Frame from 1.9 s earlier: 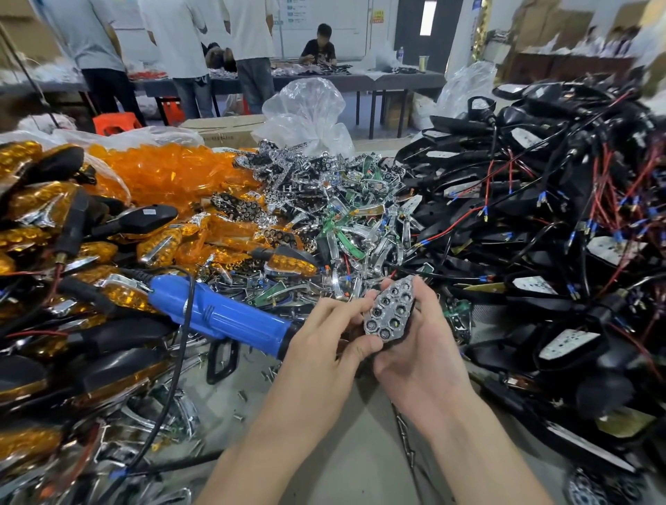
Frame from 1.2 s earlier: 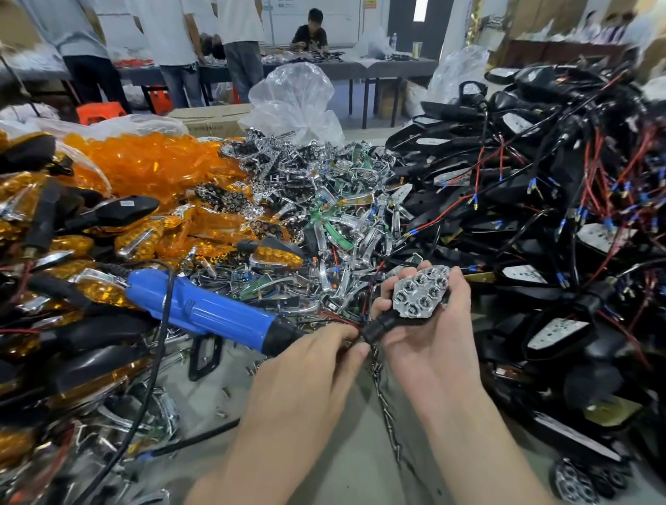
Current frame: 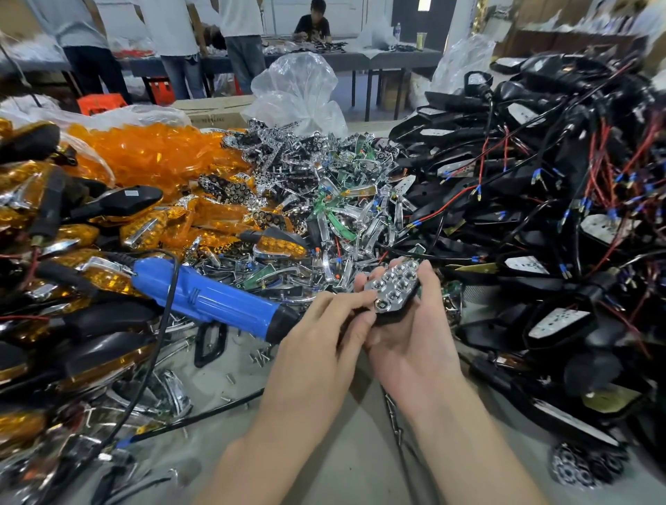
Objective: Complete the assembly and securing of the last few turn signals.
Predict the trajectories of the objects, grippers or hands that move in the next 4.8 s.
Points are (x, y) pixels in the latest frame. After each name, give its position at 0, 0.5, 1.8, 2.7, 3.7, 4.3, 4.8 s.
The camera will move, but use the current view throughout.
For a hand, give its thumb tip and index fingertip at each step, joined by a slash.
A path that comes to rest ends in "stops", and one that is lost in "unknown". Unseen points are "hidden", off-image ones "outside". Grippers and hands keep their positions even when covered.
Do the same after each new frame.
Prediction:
black turn signal housing with chrome reflector and cable: (393, 289) (390, 291) (388, 291) (383, 291) (392, 285) (403, 285) (441, 278)
left hand: (373, 316)/(377, 294) (362, 309)/(371, 295) (359, 313)/(366, 305) (373, 315)/(362, 307) (381, 314)/(369, 306) (378, 328)/(373, 285) (366, 338)/(362, 336)
right hand: (419, 256)/(390, 266) (406, 254)/(385, 267) (403, 255)/(380, 267) (396, 254)/(374, 266) (414, 245)/(383, 255) (427, 245)/(404, 252) (470, 246)/(450, 249)

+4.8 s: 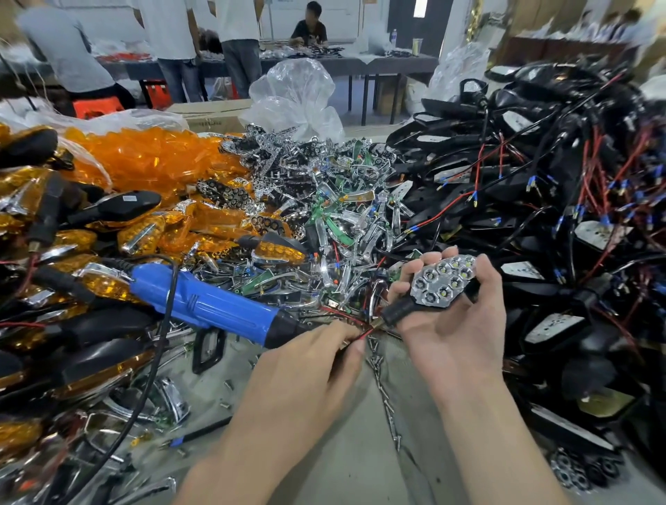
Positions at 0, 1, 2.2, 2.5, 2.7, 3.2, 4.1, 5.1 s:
black turn signal housing with chrome reflector and cable: (439, 283) (429, 285) (376, 288) (373, 292) (371, 293) (379, 290) (403, 289) (367, 296)
left hand: (365, 343)/(362, 340) (362, 341)/(362, 348) (369, 299)/(375, 315) (360, 300)/(368, 312) (358, 301)/(368, 311) (370, 310)/(386, 293) (373, 337)/(376, 315) (355, 301)/(365, 329)
right hand: (467, 251)/(448, 255) (416, 258)/(434, 245) (360, 270)/(354, 263) (354, 270)/(344, 276) (349, 270)/(342, 275) (358, 268)/(355, 275) (391, 261)/(397, 256) (347, 278)/(338, 278)

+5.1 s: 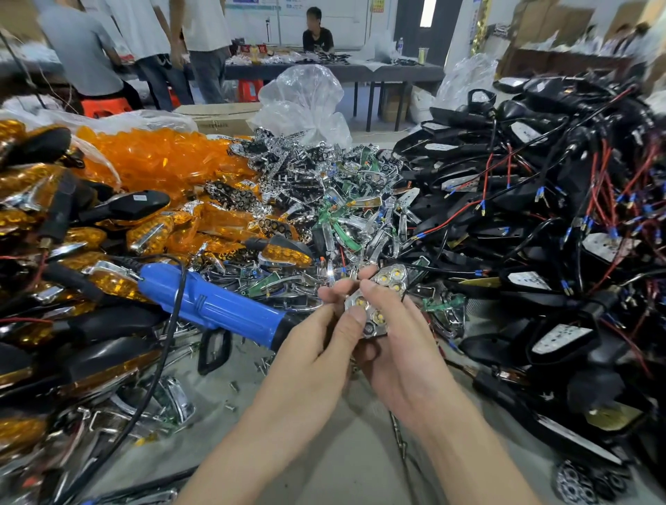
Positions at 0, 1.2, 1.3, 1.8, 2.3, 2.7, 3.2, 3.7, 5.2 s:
black turn signal housing with chrome reflector and cable: (375, 302) (355, 307) (354, 308) (364, 312) (364, 315) (372, 318) (398, 314) (402, 312) (391, 310)
assembled black and amber turn signal: (285, 252) (285, 252) (285, 252) (285, 252) (285, 252) (285, 252) (285, 252) hidden (295, 269)
left hand: (363, 307)/(372, 334) (348, 313)/(361, 327) (346, 313)/(358, 313) (356, 311)/(368, 331) (357, 315)/(373, 306) (368, 318)/(380, 307) (364, 307)/(373, 341) (304, 236)/(304, 230) (303, 248)/(300, 247)
right hand: (355, 284)/(347, 283) (336, 293)/(333, 291) (335, 295)/(332, 292) (365, 270)/(347, 283) (371, 275)/(350, 291) (388, 274)/(363, 294) (420, 262)/(397, 277) (400, 280)/(406, 268) (378, 298)/(386, 270)

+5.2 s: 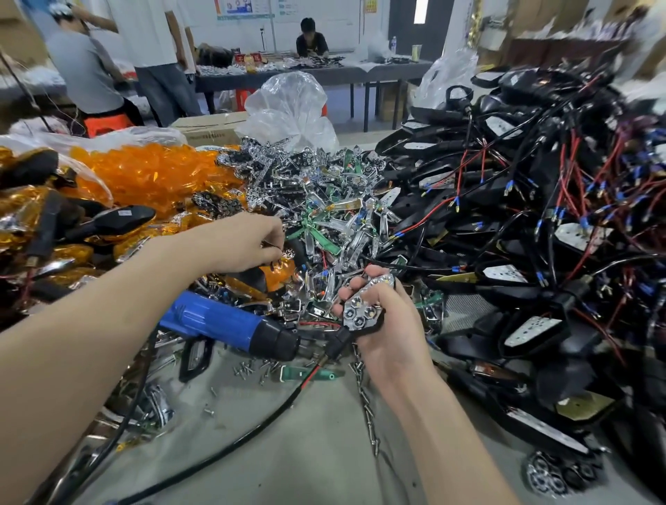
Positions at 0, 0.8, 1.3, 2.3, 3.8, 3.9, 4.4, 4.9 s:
black turn signal housing with chrome reflector and cable: (365, 309) (363, 307) (361, 308) (361, 311) (349, 302) (346, 305) (345, 305) (338, 305)
amber lens cover: hidden (281, 265) (271, 252) (320, 292) (305, 313) (305, 312) (331, 298) (329, 306)
assembled black and amber turn signal: (266, 274) (250, 280) (240, 281) stops
left hand: (283, 253)/(280, 252) (274, 270)/(270, 252) (271, 235)/(268, 224) (301, 270)/(324, 271) (327, 345)/(311, 296) (329, 348)/(313, 294) (346, 337)/(334, 285) (320, 306)/(333, 296)
right hand: (353, 299)/(360, 271) (358, 288)/(359, 268) (362, 274)/(354, 269) (342, 273)/(343, 262) (342, 282)/(344, 266) (340, 285)/(341, 269) (354, 261)/(331, 259) (323, 281)/(312, 271)

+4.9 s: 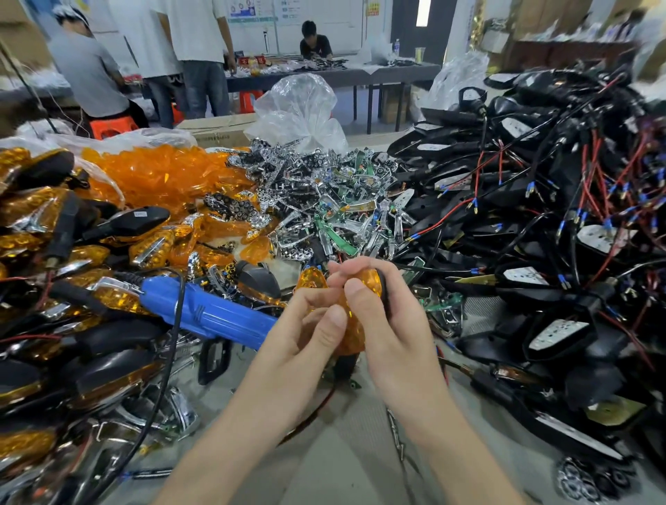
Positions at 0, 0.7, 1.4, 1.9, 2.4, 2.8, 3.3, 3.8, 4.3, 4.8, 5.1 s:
black turn signal housing with chrome reflector and cable: (366, 308) (334, 307) (376, 321) (387, 343) (382, 351) (384, 350) (368, 347) (368, 346) (385, 343) (384, 345) (388, 341)
amber lens cover: (357, 309) (339, 313) (387, 323) hidden hidden hidden hidden hidden hidden hidden hidden
blue electric screwdriver: (219, 315) (219, 315) (219, 315) (219, 315) (219, 315) (219, 315) (219, 315) (219, 315) (219, 315) (230, 319) (208, 289)
left hand: (349, 309)/(359, 298) (344, 323)/(343, 294) (373, 354)/(379, 292) (261, 371)/(268, 355) (291, 392)/(287, 384) (281, 367)/(277, 372) (344, 312)/(372, 305) (359, 307)/(388, 282) (234, 325)/(221, 313) (233, 284)/(226, 320) (215, 268)/(212, 272)
right hand: (351, 283)/(339, 274) (363, 289)/(335, 290) (366, 277)/(347, 284) (389, 284)/(397, 308) (377, 298)/(386, 318) (377, 293)/(386, 317) (360, 293)/(351, 313) (361, 296)/(342, 292) (384, 291)/(384, 306) (377, 292)/(384, 311) (383, 293)/(385, 308)

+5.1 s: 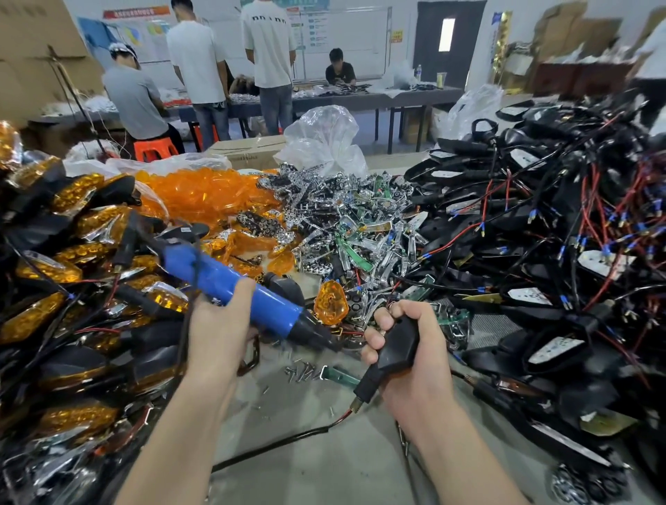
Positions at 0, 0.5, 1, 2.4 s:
black turn signal housing with chrome reflector and cable: (396, 347) (379, 346) (378, 347) (375, 353)
blue electric screwdriver: (243, 296) (213, 253) (219, 261) (235, 271)
left hand: (250, 279)/(247, 281) (229, 219)/(233, 227) (237, 231)/(237, 235) (257, 240)/(252, 248)
right hand: (393, 305)/(395, 318) (375, 298)/(378, 319) (373, 302)/(374, 321) (376, 308)/(371, 327)

